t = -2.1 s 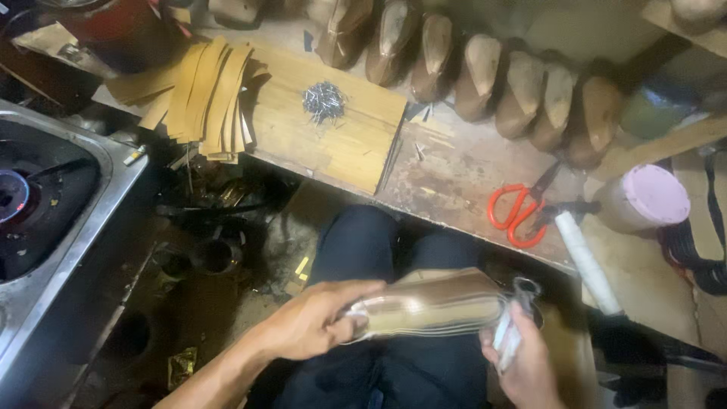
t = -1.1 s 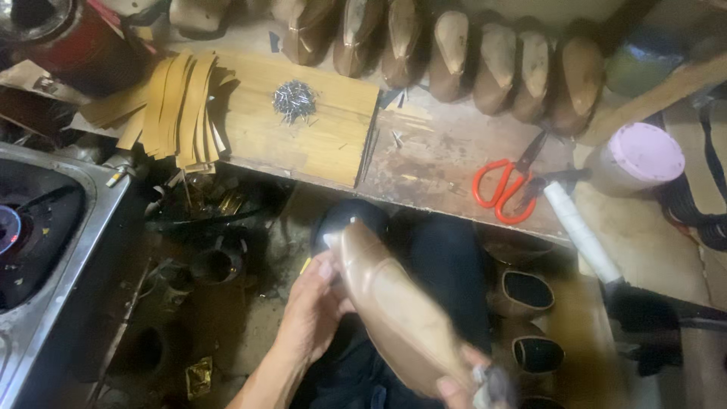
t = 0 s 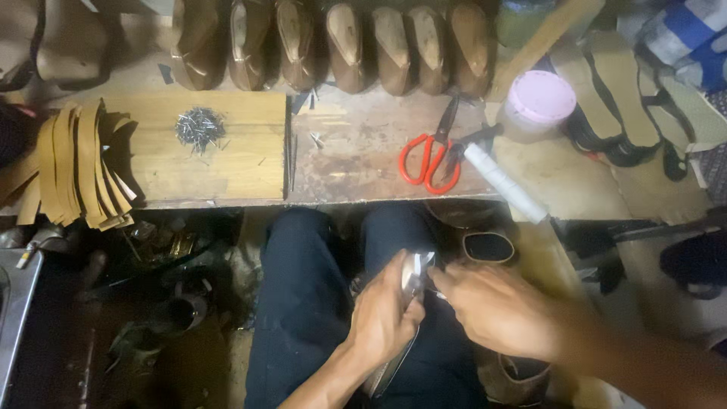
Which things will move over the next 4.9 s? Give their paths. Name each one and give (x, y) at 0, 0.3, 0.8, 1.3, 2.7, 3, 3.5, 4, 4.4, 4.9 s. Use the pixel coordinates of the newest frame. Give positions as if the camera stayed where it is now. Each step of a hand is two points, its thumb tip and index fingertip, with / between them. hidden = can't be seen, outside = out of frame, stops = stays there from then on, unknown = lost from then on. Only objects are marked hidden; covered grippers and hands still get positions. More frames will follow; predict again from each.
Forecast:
lasting pliers with white-wrapped handles: (441, 291) (435, 291) (449, 281) (434, 260) (458, 303) (456, 294) (463, 295) (451, 289) (460, 294) (446, 295)
left hand: (413, 304)/(399, 249) (402, 303)/(400, 251) (400, 287)/(401, 256) (408, 298)/(405, 259) (419, 297)/(417, 262) (420, 291)/(419, 258) (422, 300)/(420, 261) (414, 289)/(417, 256) (419, 299)/(418, 263) (413, 288)/(415, 258)
right hand: (461, 310)/(431, 272) (452, 307)/(427, 268) (437, 294)/(434, 280) (426, 274)/(422, 240) (468, 319)/(447, 283) (470, 312)/(452, 277) (476, 306)/(452, 282) (471, 303)/(447, 269) (468, 306)/(444, 273) (454, 313)/(442, 276)

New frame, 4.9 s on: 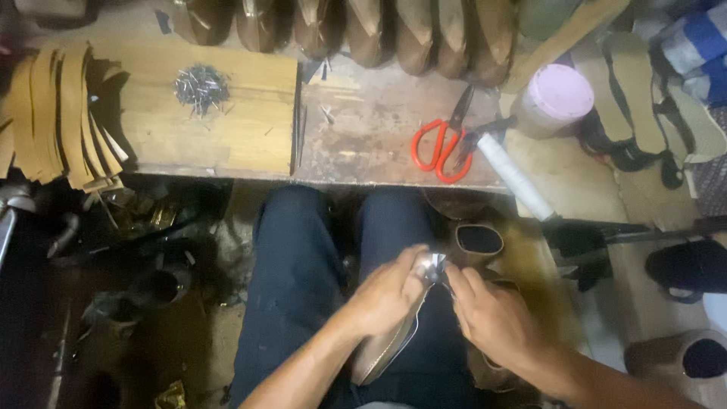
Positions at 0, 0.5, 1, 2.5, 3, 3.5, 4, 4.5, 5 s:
brown leather shoe on a last: (393, 324) (393, 325) (401, 330) (399, 330) (395, 331) (413, 316) (418, 324) (407, 320) (392, 320)
lasting pliers with white-wrapped handles: (448, 284) (449, 288) (454, 291) (443, 300) (441, 300) (461, 335) (480, 331) (459, 312) (436, 299)
left hand: (417, 275)/(419, 246) (423, 268)/(430, 245) (428, 286)/(430, 254) (426, 274)/(427, 256) (423, 277)/(425, 257) (427, 298)/(428, 263) (437, 310)/(436, 274) (429, 304)/(430, 263) (406, 279)/(411, 252)
right hand: (454, 302)/(445, 265) (456, 305)/(452, 272) (469, 305)/(459, 277) (443, 311)/(447, 293) (442, 313)/(445, 299) (461, 339)/(438, 327) (484, 339)/(463, 334) (453, 321)/(451, 311) (438, 310)/(442, 304)

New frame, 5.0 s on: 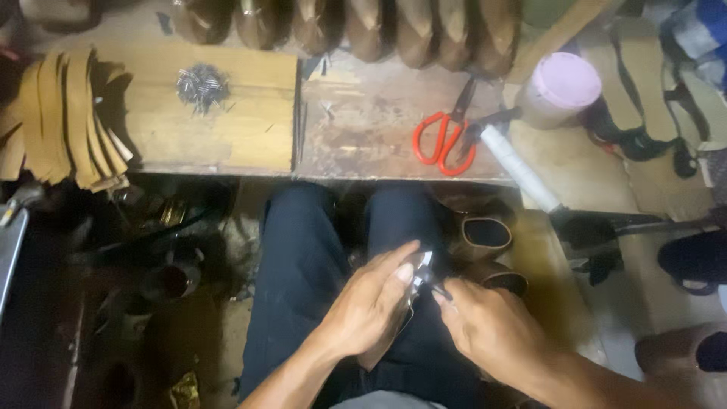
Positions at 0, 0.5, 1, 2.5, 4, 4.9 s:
brown leather shoe on a last: (394, 315) (398, 308) (403, 311) (409, 320) (388, 323) (375, 304)
lasting pliers with white-wrapped handles: (438, 293) (443, 314) (455, 295) (440, 318) (403, 293) (390, 359)
left hand: (407, 274)/(412, 246) (408, 282)/(407, 254) (417, 294)/(417, 256) (417, 287)/(419, 258) (380, 265)/(391, 259) (368, 237)/(376, 237)
right hand: (440, 304)/(444, 298) (443, 322)/(423, 317) (459, 313)/(453, 308) (449, 325)/(442, 328) (400, 302)/(409, 309) (423, 310)/(432, 282)

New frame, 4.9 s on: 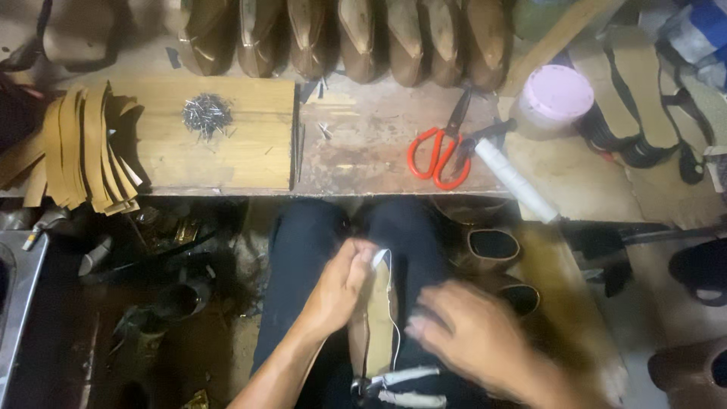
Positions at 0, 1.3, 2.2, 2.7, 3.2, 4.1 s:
brown leather shoe on a last: (374, 318) (370, 297) (373, 299) (368, 300) (368, 304) (373, 326)
hammer with white-wrapped handle: (510, 175) (437, 268) (471, 323) (413, 284) (435, 283) (533, 347)
left hand: (365, 251)/(374, 251) (340, 228)/(381, 239) (331, 227)/(385, 234) (333, 225)/(379, 232) (356, 243)/(382, 240) (350, 288)/(391, 265)
right hand: (420, 324)/(430, 295) (426, 290)/(434, 276) (416, 309)/(420, 279) (411, 315)/(423, 287) (440, 313)/(447, 279) (487, 350)/(489, 299)

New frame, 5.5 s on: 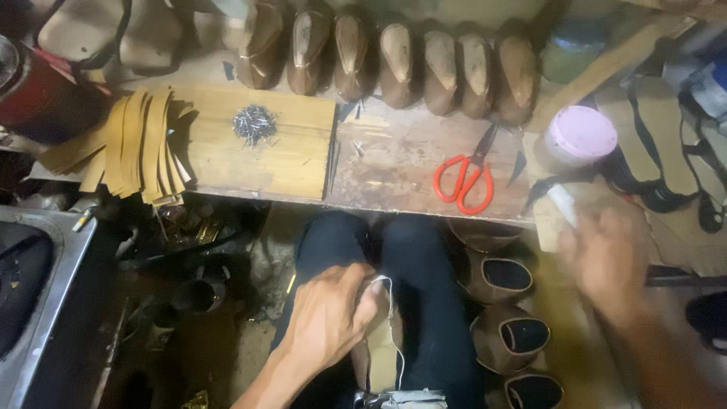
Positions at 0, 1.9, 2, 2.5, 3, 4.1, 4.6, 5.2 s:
brown leather shoe on a last: (378, 337) outside outside (382, 332) (414, 361) (405, 353) (375, 296) (366, 298)
lasting pliers with white-wrapped handles: (400, 399) hidden (422, 331) (441, 367) (478, 379) (457, 357) (425, 296) (392, 312)
hammer with white-wrapped handle: (567, 210) hidden hidden (582, 224) stops
left hand: (377, 286)/(369, 274) outside (19, 301)/outside (392, 336)/(379, 277) (421, 371)/(420, 312) (413, 367)/(413, 307) (379, 309)/(370, 246) (359, 279)/(372, 251)

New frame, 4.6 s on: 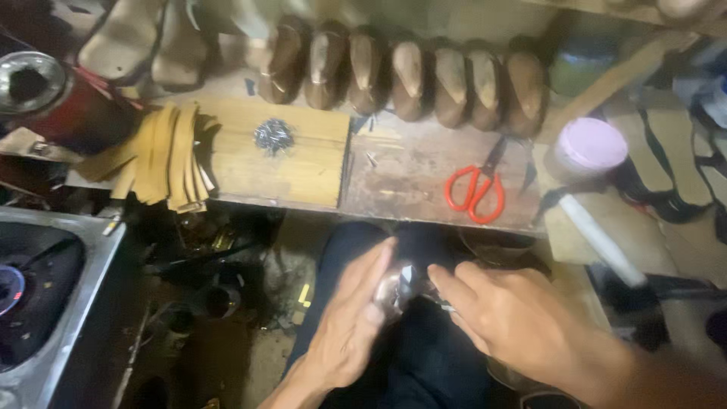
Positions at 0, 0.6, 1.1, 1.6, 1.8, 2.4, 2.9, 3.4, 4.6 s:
brown leather shoe on a last: (390, 299) (380, 302) (390, 318) (389, 311) (382, 307) (384, 316) (379, 312) (376, 315) (383, 329)
lasting pliers with white-wrapped handles: (438, 300) (406, 315) (436, 342) (436, 318) (419, 315) (422, 351) (419, 318) (417, 348) (417, 348)
left hand: (394, 311)/(385, 251) (374, 283)/(386, 257) (394, 317)/(393, 271) (394, 324)/(394, 264) (377, 300)/(386, 258) (379, 320)/(381, 274) (377, 307)/(384, 261) (371, 318)/(374, 272) (373, 332)/(378, 288)
right hand: (459, 320)/(437, 276) (413, 330)/(409, 282) (444, 355)/(430, 348) (450, 335)/(417, 286) (425, 328)/(410, 282) (423, 364)/(411, 356) (424, 331)/(408, 287) (413, 355)/(400, 344) (431, 371)/(406, 319)

